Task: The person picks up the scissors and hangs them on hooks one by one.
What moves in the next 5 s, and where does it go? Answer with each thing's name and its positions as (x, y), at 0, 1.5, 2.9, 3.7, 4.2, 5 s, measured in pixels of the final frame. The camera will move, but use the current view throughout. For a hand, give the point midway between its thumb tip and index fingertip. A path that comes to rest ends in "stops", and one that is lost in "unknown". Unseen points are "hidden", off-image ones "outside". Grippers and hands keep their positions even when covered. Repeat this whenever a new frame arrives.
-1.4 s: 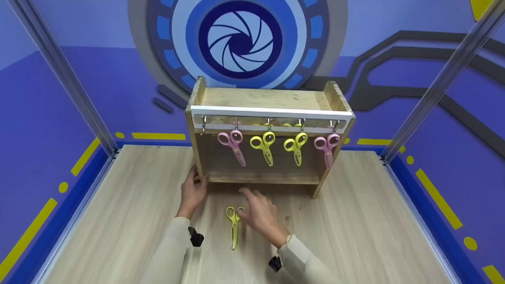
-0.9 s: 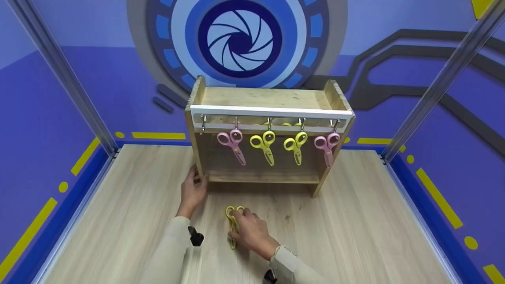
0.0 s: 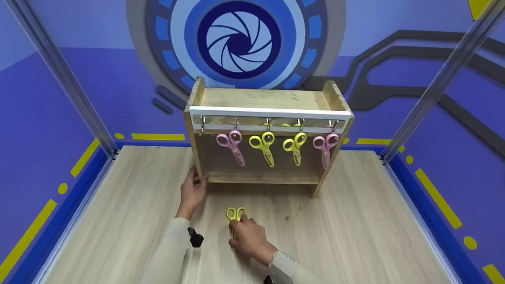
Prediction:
yellow scissors: (235, 221) (237, 226) (211, 154) (209, 150) (206, 149) (204, 147)
right hand: (234, 237) (255, 232) (227, 169) (224, 168) (218, 169) (218, 169)

